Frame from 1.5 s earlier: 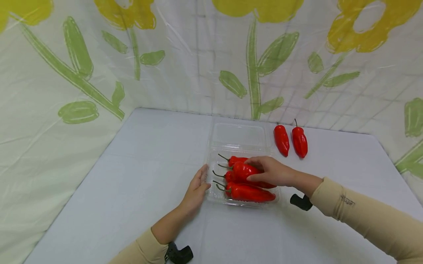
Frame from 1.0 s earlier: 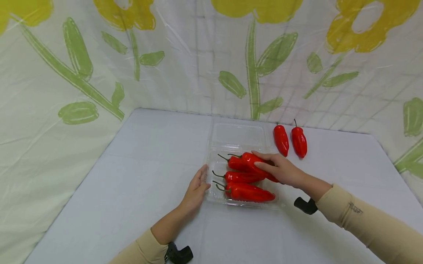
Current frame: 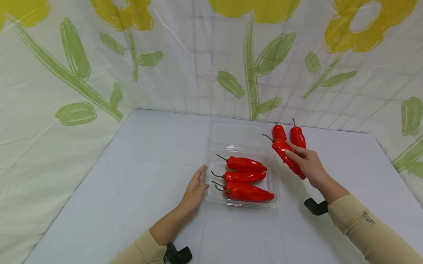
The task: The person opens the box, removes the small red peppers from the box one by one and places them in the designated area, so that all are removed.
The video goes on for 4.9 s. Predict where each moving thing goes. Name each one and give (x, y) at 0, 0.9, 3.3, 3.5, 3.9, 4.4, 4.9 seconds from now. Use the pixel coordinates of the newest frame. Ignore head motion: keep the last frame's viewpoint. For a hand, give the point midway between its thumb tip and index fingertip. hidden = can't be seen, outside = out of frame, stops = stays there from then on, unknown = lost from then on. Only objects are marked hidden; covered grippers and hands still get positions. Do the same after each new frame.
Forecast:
red pepper: (288, 157) (312, 148) hidden (318, 140) stops
right hand: (285, 146) (308, 133) unknown

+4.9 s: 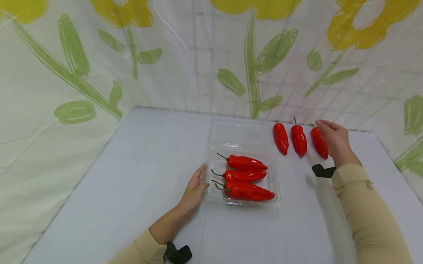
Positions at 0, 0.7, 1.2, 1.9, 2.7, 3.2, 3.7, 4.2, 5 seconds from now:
red pepper: (250, 192) (250, 192) (250, 192) (250, 192) (250, 192) (250, 193) (250, 193) (249, 185) (263, 167)
right hand: (316, 119) (291, 124) (272, 138) (250, 157) (237, 183) (239, 190) (239, 192) (241, 184) (257, 163)

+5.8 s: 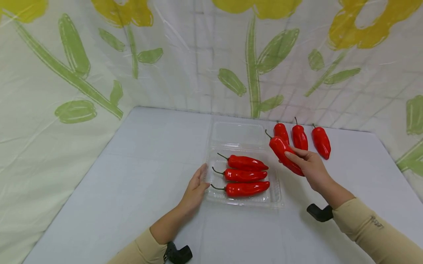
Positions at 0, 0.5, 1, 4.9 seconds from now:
red pepper: (286, 155) (301, 152) hidden (340, 144)
right hand: (285, 150) (302, 144) unknown

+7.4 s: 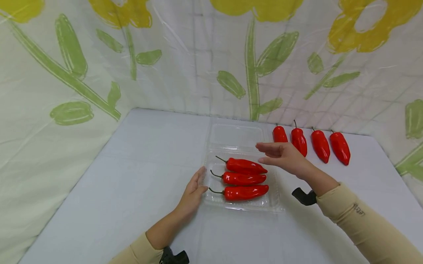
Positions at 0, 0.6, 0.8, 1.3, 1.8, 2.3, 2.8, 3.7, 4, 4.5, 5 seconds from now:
red pepper: (245, 193) (245, 193) (245, 193) (245, 193) (244, 197) (245, 198) (241, 194) (242, 191) (240, 186) (248, 179) (265, 172)
right hand: (256, 153) (240, 173) (236, 177) (230, 190) (227, 198) (227, 201) (224, 198) (226, 193) (222, 187) (233, 173) (257, 160)

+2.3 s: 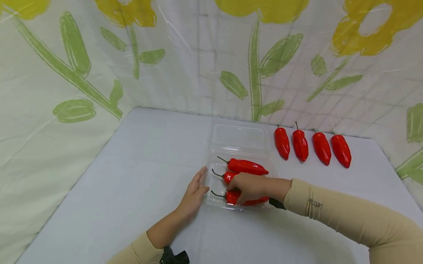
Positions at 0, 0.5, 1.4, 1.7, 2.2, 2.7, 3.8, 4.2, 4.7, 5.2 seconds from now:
red pepper: (246, 199) (243, 195) (243, 192) (242, 187) (249, 180) (267, 174) (296, 172) (298, 175) (293, 185) (291, 186)
right hand: (228, 201) (226, 198) (227, 193) (224, 187) (235, 174) (259, 161) (294, 157) (296, 161) (291, 172) (290, 174)

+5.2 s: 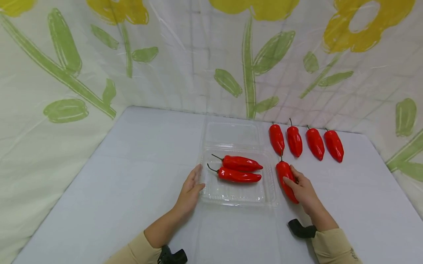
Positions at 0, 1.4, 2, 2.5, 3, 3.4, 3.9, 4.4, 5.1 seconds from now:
right hand: (285, 170) (288, 167) (284, 170) (285, 168) (282, 163) (271, 159) (255, 160) (243, 161) (231, 173)

